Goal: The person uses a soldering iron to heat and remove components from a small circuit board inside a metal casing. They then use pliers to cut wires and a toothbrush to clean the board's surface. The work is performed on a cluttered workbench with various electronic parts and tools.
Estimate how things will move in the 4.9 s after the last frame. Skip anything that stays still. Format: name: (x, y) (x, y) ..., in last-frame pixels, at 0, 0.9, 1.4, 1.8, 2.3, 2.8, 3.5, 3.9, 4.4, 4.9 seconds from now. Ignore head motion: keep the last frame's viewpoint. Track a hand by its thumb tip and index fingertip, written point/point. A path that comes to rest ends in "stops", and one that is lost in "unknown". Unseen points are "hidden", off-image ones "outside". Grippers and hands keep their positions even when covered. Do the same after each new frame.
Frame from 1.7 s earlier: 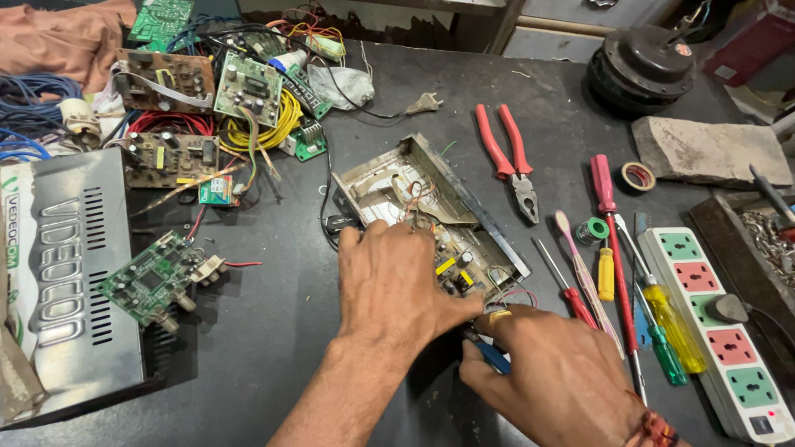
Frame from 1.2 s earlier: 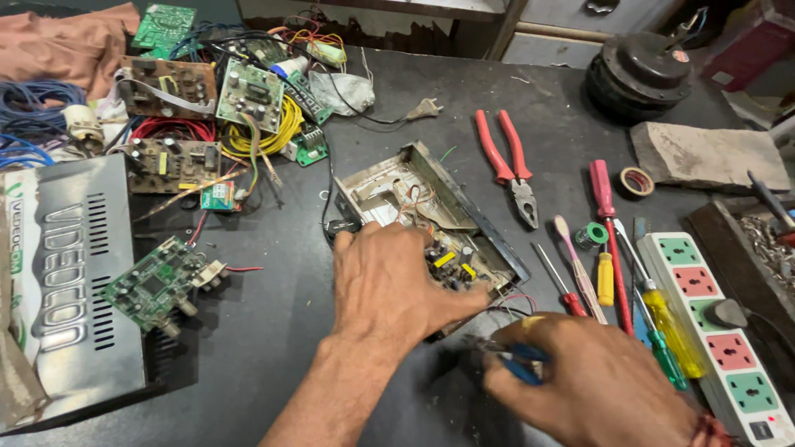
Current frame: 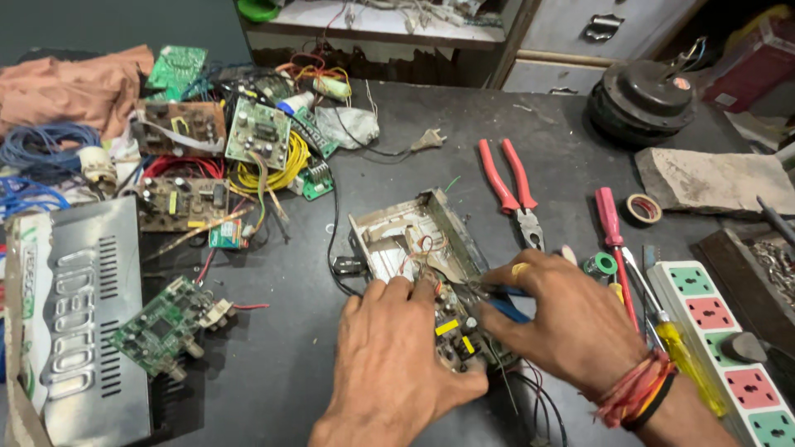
open metal casing: (425, 276) (425, 280) (425, 280) (425, 278) (427, 279) (428, 277) (439, 282) (437, 283) (444, 287) (441, 297)
small circuit board with yellow components: (450, 330) (449, 334) (449, 333) (449, 333) (449, 332) (450, 329) (452, 335) (452, 339) (443, 339) (434, 352)
blue-handled wire cutters: (499, 300) (492, 307) (492, 306) (492, 305) (495, 308) (510, 301) (516, 295) (506, 310) (521, 298) (473, 324)
left hand: (471, 367)/(426, 290) (475, 370)/(428, 300) (477, 371)/(431, 298) (475, 369)/(431, 296) (476, 370)/(434, 289) (478, 368)/(432, 284) (471, 370)/(430, 268) (470, 395)/(428, 263) (448, 392)/(433, 265) (426, 407)/(422, 273)
right hand: (480, 314)/(486, 284) (476, 321)/(462, 282) (470, 321)/(458, 283) (476, 317)/(464, 281) (478, 320)/(456, 285) (491, 308)/(481, 273) (467, 293)/(498, 271) (462, 309)/(469, 282) (488, 298)/(502, 265) (446, 326)/(445, 289)

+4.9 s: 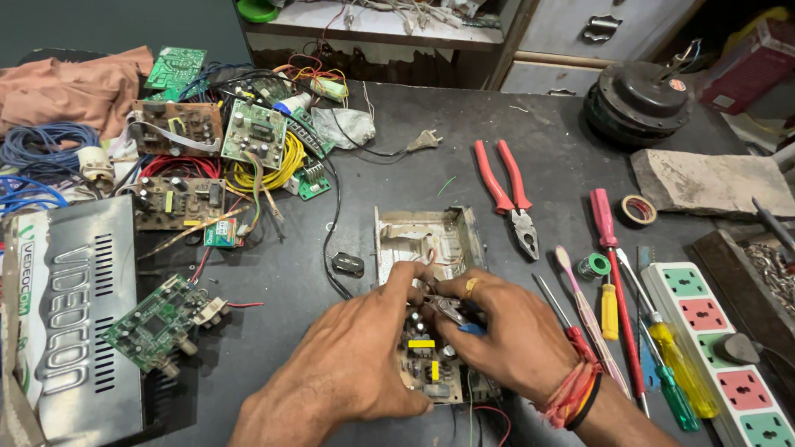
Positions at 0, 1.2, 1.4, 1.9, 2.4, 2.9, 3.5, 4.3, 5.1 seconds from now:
open metal casing: (432, 296) (433, 299) (433, 298) (433, 297) (441, 306) (430, 295) (427, 295) (432, 292) (452, 305)
small circuit board with yellow components: (425, 351) (424, 344) (422, 342) (422, 342) (427, 351) (415, 329) (409, 325) (411, 323) (420, 337)
blue-handled wire cutters: (465, 323) (474, 303) (489, 295) (531, 380) hidden hidden (439, 299) hidden (510, 340)
left hand: (416, 406)/(413, 271) (464, 401)/(421, 318) (463, 400)/(419, 316) (462, 346)/(420, 316) (469, 399)/(427, 328) (422, 332)/(417, 326) (436, 328)/(428, 320) (433, 326)/(426, 319) (409, 339)/(403, 329)
right hand: (438, 325)/(437, 287) (435, 306)/(457, 286) (457, 302)/(480, 277) (496, 336)/(494, 344) (534, 343)/(529, 334) (452, 307)/(438, 275) (422, 313)/(439, 300) (420, 301)/(430, 286) (474, 330)/(481, 316)

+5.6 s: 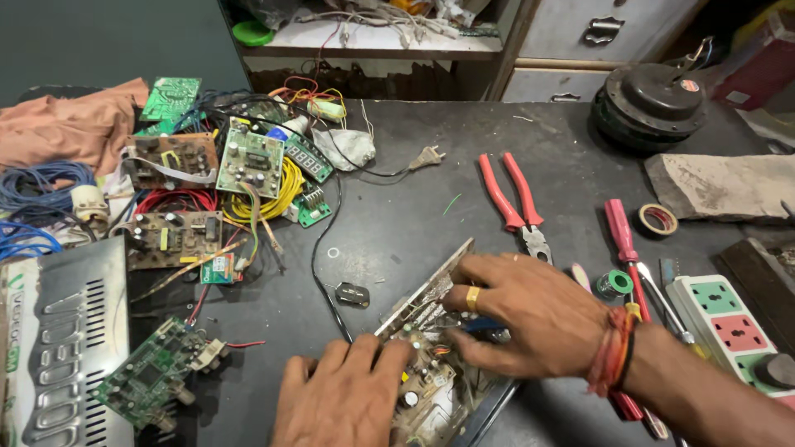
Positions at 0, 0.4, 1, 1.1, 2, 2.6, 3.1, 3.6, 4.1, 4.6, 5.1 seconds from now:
open metal casing: (441, 360) (442, 360) (443, 363) (443, 363) (445, 361) (463, 353) (405, 261) (388, 262) stops
small circuit board with yellow components: (410, 376) (410, 377) (410, 381) (412, 381) (411, 383) (354, 291) (349, 298) (443, 335) (454, 345) (433, 333) (422, 332)
blue-handled wire cutters: (479, 324) (458, 315) (451, 319) (454, 319) (479, 299) (544, 406) (484, 294) (531, 423) (526, 386) stops
pink toothbrush: (581, 278) (581, 278) (581, 278) (581, 278) (581, 278) (581, 278) (581, 278) (581, 278) (581, 278) (600, 317) (441, 355)
left hand: (392, 399)/(400, 346) (390, 404)/(399, 343) (394, 401)/(395, 351) (394, 402)/(398, 348) (395, 390)/(405, 351) (396, 333)/(333, 262) (393, 338)/(329, 266) (466, 393)/(432, 308) (383, 294)/(475, 296) (385, 294)/(447, 286) (377, 302)/(430, 299)
right hand: (457, 344)/(452, 307) (452, 332)/(432, 302) (445, 333)/(434, 311) (450, 336)/(433, 313) (463, 312)/(446, 277) (480, 407)/(533, 387) (454, 284)/(483, 280) (510, 332)/(486, 326) (499, 342)/(484, 323) (588, 318)/(608, 312) (461, 378)/(451, 335)

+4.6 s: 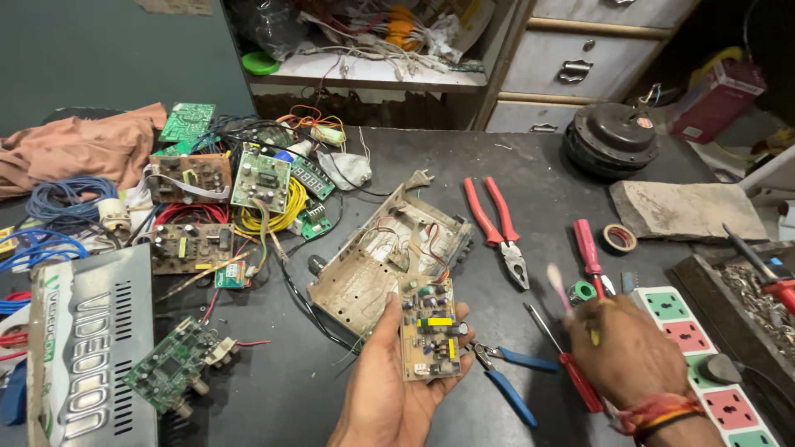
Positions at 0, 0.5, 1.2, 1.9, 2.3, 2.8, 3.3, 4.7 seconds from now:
small circuit board with yellow components: (430, 329) (420, 330) (425, 331) (452, 351) (458, 358) (454, 353) (445, 334) (433, 329)
pink toothbrush: (576, 320) (436, 347) (483, 347) (543, 324) (525, 317) (524, 333) (498, 326) (527, 337)
left hand: (389, 294)/(442, 290) (380, 303)/(427, 302) (385, 302)/(426, 297) (422, 308)/(470, 321) (432, 308)/(479, 325) (427, 307)/(471, 325) (410, 297)/(451, 308) (387, 284)/(445, 294)
right hand: (567, 323)/(585, 318) (454, 371)/(445, 334) (496, 367)/(490, 344) (544, 337)/(525, 318) (530, 327)/(515, 308) (540, 353)/(535, 349) (508, 354)/(500, 341) (528, 355)/(511, 338)

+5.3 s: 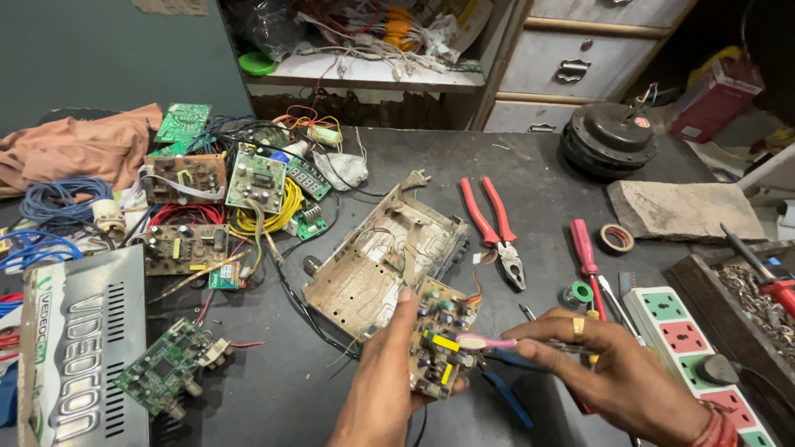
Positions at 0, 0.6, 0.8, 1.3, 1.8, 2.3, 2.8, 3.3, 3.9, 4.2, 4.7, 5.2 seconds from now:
small circuit board with yellow components: (439, 339) (421, 333) (423, 332) (433, 342) (422, 331) (408, 318) (403, 315) (405, 315) (400, 314) (397, 311) (421, 312) (408, 318)
pink toothbrush: (522, 345) (533, 315) (520, 341) (516, 363) (478, 352) (441, 372) (466, 398) (470, 374) (462, 379) (479, 387) (477, 352) (475, 346)
left hand: (397, 285)/(443, 304) (382, 279)/(435, 290) (382, 277)/(437, 288) (388, 284)/(408, 314) (374, 294)/(428, 285) (360, 299)/(412, 288) (356, 295)/(403, 275) (352, 294)/(408, 273) (346, 293)/(402, 267) (351, 292)/(403, 270) (386, 298)/(396, 291) (369, 293)/(425, 288)
right hand: (518, 355)/(505, 343) (540, 328)/(523, 318) (524, 347)/(505, 335) (523, 367)/(512, 371) (484, 365)/(476, 350) (450, 397)/(450, 392) (479, 410)/(473, 420) (487, 390)/(474, 379) (484, 392)/(472, 380) (502, 394)/(490, 388) (495, 375)/(484, 346) (491, 363)/(485, 341)

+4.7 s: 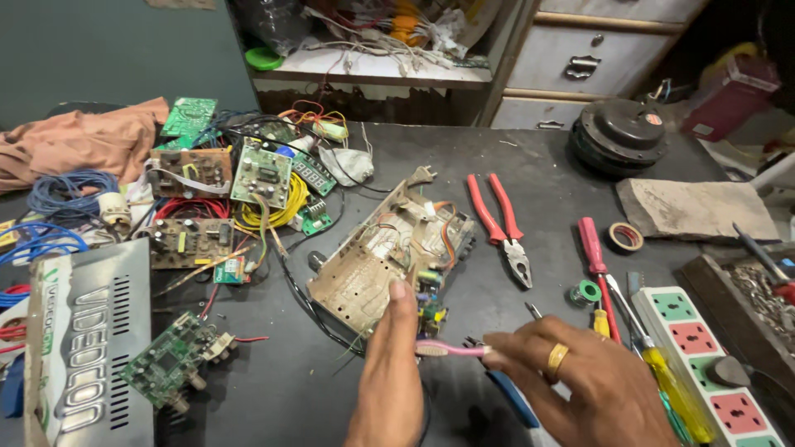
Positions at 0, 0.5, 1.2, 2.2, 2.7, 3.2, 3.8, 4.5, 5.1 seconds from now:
small circuit board with yellow components: (429, 310) (416, 317) (428, 330) (454, 335) (451, 340) (477, 370) (473, 347) (452, 350) (438, 339)
pink toothbrush: (484, 351) (483, 345) (493, 334) (504, 332) (519, 341) (536, 330) (555, 300) (549, 299) (484, 384)
left hand: (394, 296)/(403, 289) (377, 291)/(432, 286) (386, 300)/(436, 291) (425, 317)/(429, 305) (418, 309)/(425, 323) (457, 339)/(464, 315) (485, 346)/(444, 299) (410, 301)/(473, 319) (406, 304)/(447, 302)
right hand: (502, 374)/(491, 345) (498, 362)/(492, 340) (502, 359)/(491, 346) (515, 343)/(507, 337) (536, 357)/(529, 352) (548, 336)/(540, 332) (552, 313)/(538, 314) (516, 331)/(506, 327) (490, 374)/(505, 365)

